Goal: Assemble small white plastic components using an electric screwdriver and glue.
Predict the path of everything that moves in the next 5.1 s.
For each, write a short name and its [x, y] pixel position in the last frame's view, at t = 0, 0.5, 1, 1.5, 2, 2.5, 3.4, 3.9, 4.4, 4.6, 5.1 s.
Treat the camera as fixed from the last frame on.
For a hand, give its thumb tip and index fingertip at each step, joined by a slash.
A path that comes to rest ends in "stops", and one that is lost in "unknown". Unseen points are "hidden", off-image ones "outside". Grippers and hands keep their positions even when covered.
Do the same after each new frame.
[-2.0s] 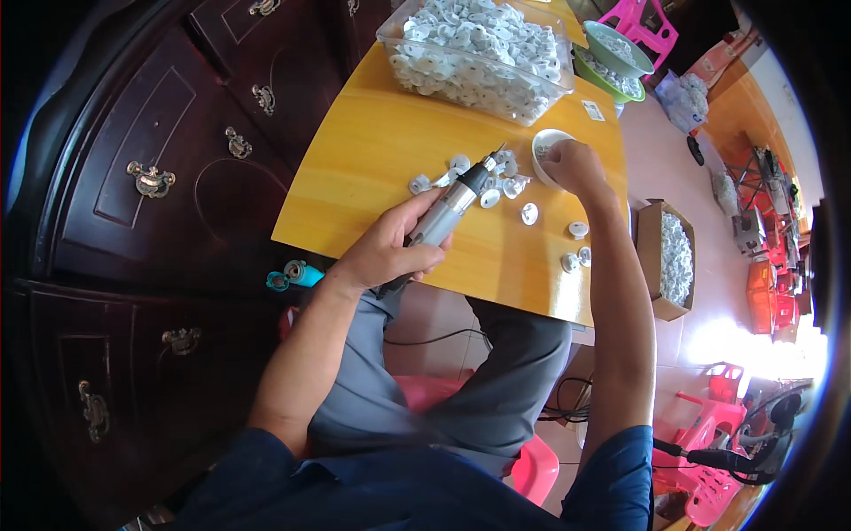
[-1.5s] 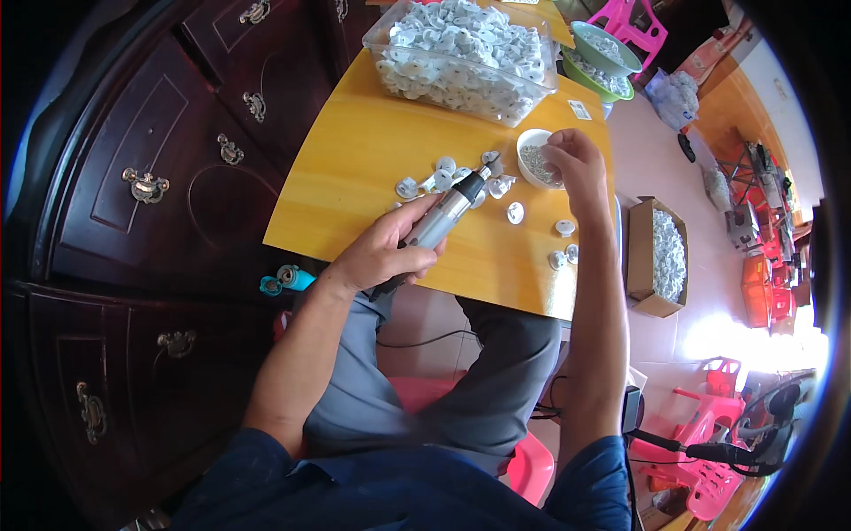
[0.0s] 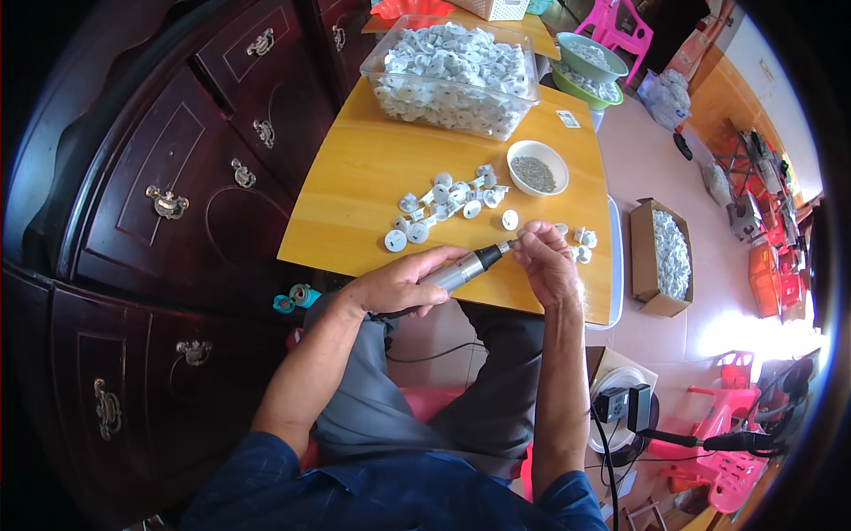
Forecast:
silver and black electric screwdriver: [452, 276] [438, 254] [442, 260] [446, 265] [450, 264] [450, 267] [453, 266] [455, 267] [447, 248] [439, 244] [433, 240]
round white plastic component: [511, 219] [508, 218] [518, 226] [517, 225] [518, 226] [516, 226] [513, 230] [512, 230] [520, 220] [523, 224] [559, 233]
left hand: [447, 298]/[469, 257] [436, 275]/[453, 231] [438, 283]/[455, 243] [445, 288]/[459, 250] [447, 287]/[461, 251] [450, 288]/[464, 251] [453, 282]/[466, 255] [458, 280]/[469, 255] [446, 260]/[462, 234] [437, 257]/[455, 227] [428, 255]/[445, 223]
right hand: [529, 234]/[528, 225] [506, 220]/[515, 202] [512, 223]/[512, 215] [512, 222]/[512, 213] [510, 226]/[511, 215] [510, 225]/[511, 216] [507, 231]/[508, 217] [506, 231]/[507, 218] [517, 218]/[516, 209] [521, 223]/[520, 217] [577, 198]/[574, 190]

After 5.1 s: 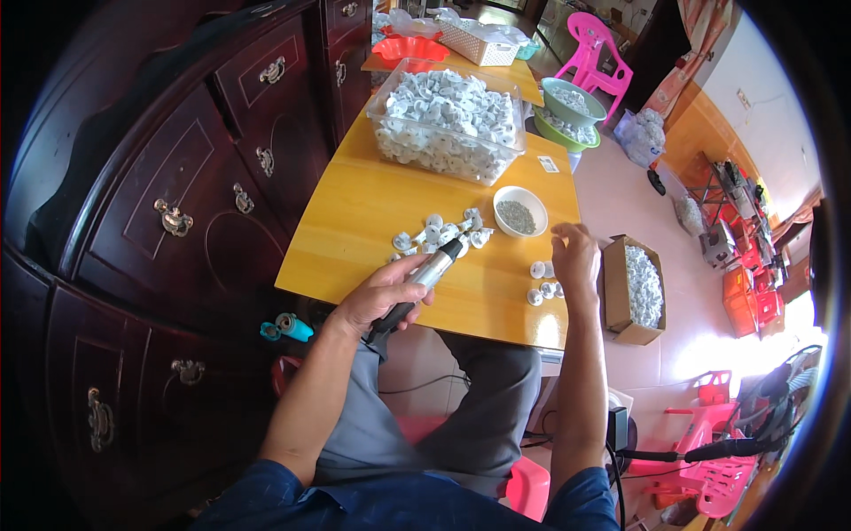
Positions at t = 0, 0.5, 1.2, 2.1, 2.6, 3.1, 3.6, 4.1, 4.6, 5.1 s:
silver and black electric screwdriver: [427, 276] [424, 275] [431, 278] [434, 294] [432, 296] [426, 282] [426, 282] [434, 295] stops
round white plastic component: [480, 238] [480, 238] [480, 238] [480, 238] [480, 238] [480, 238] [484, 244] [493, 259] stops
left hand: [424, 289]/[437, 261] [425, 291]/[437, 260] [430, 298]/[444, 263] [427, 318]/[448, 280] [433, 323]/[451, 281] [427, 310]/[439, 261] [428, 308]/[439, 261] [433, 318]/[446, 279] stops
right hand: [556, 239]/[554, 232] [513, 224]/[514, 220] [519, 209]/[522, 205] [501, 245]/[500, 240] [495, 248]/[494, 241] [496, 238]/[491, 235] [477, 246]/[483, 235] [485, 258]/[484, 249] stops

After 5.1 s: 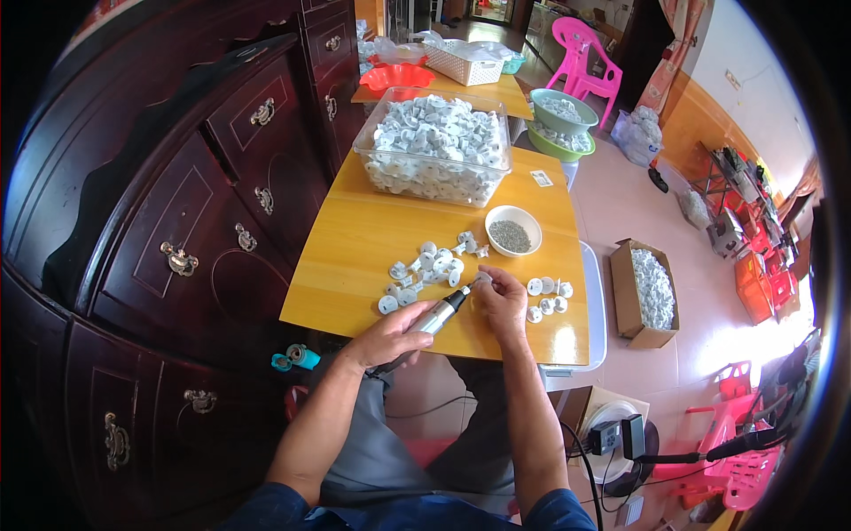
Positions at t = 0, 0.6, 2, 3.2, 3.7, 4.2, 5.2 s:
silver and black electric screwdriver: [431, 321] [430, 321] [429, 319] [425, 317] [424, 317] [417, 311] [369, 256]
round white plastic component: [484, 280] [483, 281] [488, 279] [499, 284] [500, 288] [499, 296] [514, 359]
left hand: [433, 337]/[442, 306] [432, 338]/[441, 307] [429, 328]/[441, 306] [422, 329]/[438, 301] [420, 329]/[438, 299] [420, 329]/[429, 293] [363, 254]/[356, 227]
right hand: [480, 281]/[480, 269] [476, 284]/[479, 272] [481, 282]/[482, 270] [492, 285]/[489, 278] [494, 285]/[493, 275] [492, 293]/[491, 282] [514, 347]/[498, 334]

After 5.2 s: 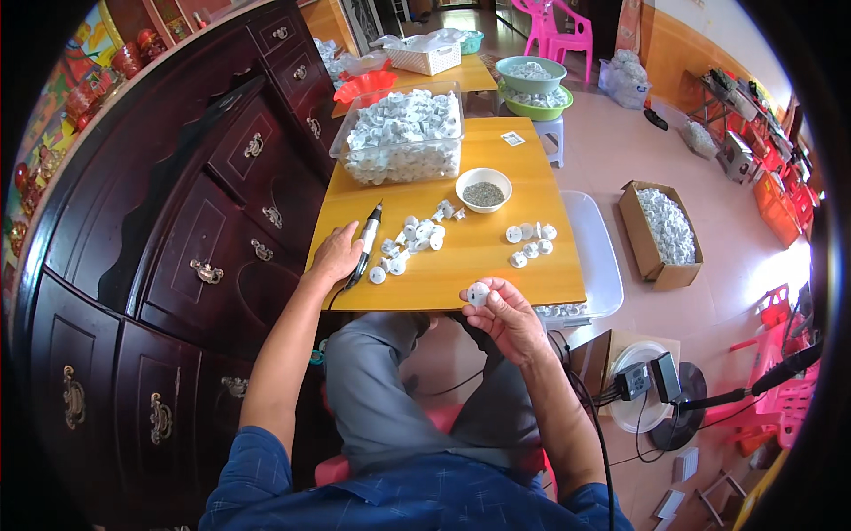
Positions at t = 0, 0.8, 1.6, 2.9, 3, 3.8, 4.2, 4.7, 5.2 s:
silver and black electric screwdriver: [366, 243] [366, 243] [366, 243] [367, 237] [367, 237] [331, 271] [448, 341] [480, 349] [489, 342]
round white plastic component: [477, 293] [464, 312] [469, 307] [477, 302] [478, 302] [480, 300] hidden hidden hidden
left hand: [361, 242]/[352, 222] [447, 320]/[457, 303] [458, 321]/[472, 274] [369, 247]/[354, 225] [368, 244]/[354, 225] [332, 273]/[342, 267] [448, 361]/[463, 337] [467, 389]/[472, 344] [468, 378]/[477, 350]
right hand: [494, 291]/[479, 283] [466, 320]/[464, 305] [473, 311]/[469, 300] [476, 303]/[471, 288] [476, 303]/[472, 289] [477, 305]/[473, 288] [502, 287]/[484, 278] [523, 290]/[512, 286] [519, 298]/[505, 292]

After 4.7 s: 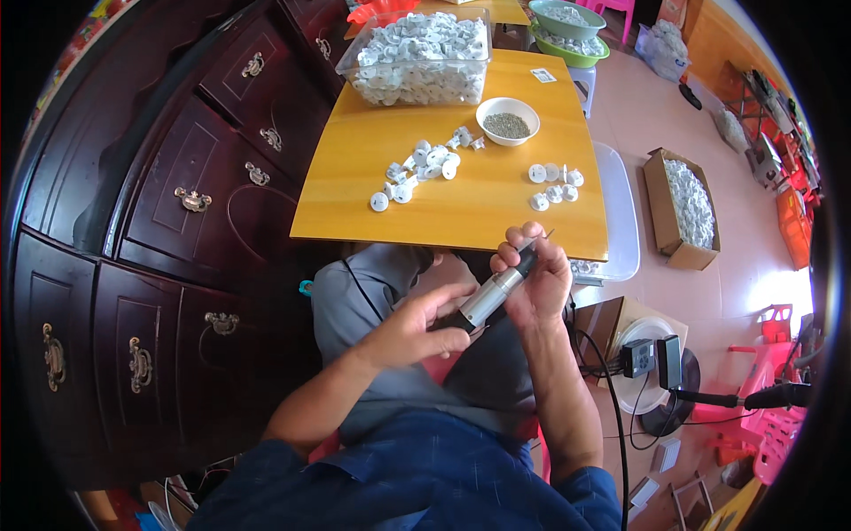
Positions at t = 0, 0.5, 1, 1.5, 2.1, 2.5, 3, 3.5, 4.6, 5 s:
silver and black electric screwdriver: [488, 297] [500, 291] [498, 293] [497, 293] [455, 258] [437, 279] [451, 287] [449, 285] stops
left hand: [468, 342]/[478, 290] [470, 329]/[484, 297] [459, 332]/[491, 295] [460, 324]/[487, 298] [460, 302]/[453, 245] [432, 314]/[428, 259] [447, 321]/[442, 261] [443, 317]/[438, 261] stops
right hand: [544, 237]/[531, 230] [538, 245]/[523, 236] [542, 247]/[527, 235] [539, 248]/[526, 234] [517, 230]/[502, 208] [507, 227]/[504, 208] [513, 227]/[509, 209] [511, 229]/[508, 212] [506, 237]/[505, 220] [505, 238]/[503, 221]

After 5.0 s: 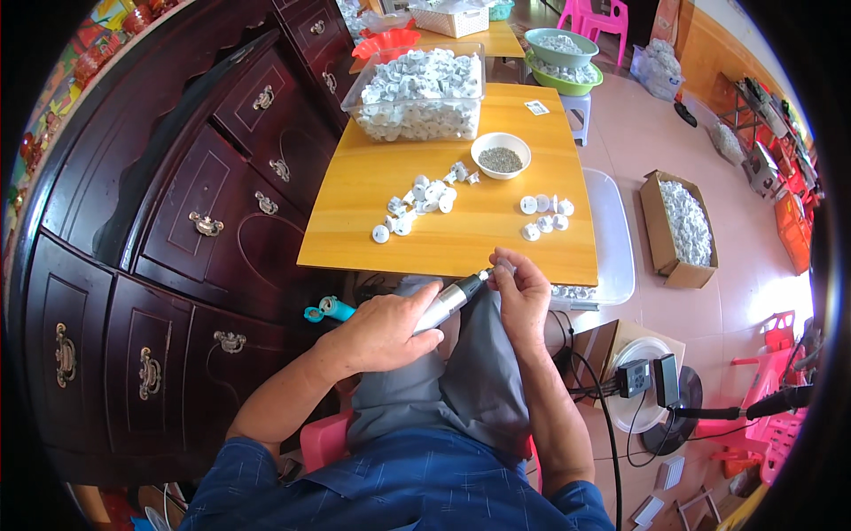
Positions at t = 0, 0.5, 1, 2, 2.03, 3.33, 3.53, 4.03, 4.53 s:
silver and black electric screwdriver: [440, 307] [445, 308] [447, 311] [360, 215] stops
round white plastic component: [504, 268] [509, 270] hidden hidden hidden [462, 280] [463, 280] [461, 289] hidden
left hand: [436, 335]/[434, 288] [438, 333]/[440, 288] [444, 339]/[446, 291] [370, 229]/[363, 205] [373, 226]/[365, 203] [445, 286]/[451, 246] [451, 281]/[455, 240] [461, 285]/[454, 241] [460, 291]/[456, 249]
right hand: [498, 267]/[497, 251] [501, 269]/[499, 253] [507, 270]/[503, 258] [496, 264]/[493, 271] [495, 265]/[492, 271] [467, 291]/[462, 266] [464, 291]/[460, 268] [469, 295]/[458, 278] [477, 292]/[468, 276]

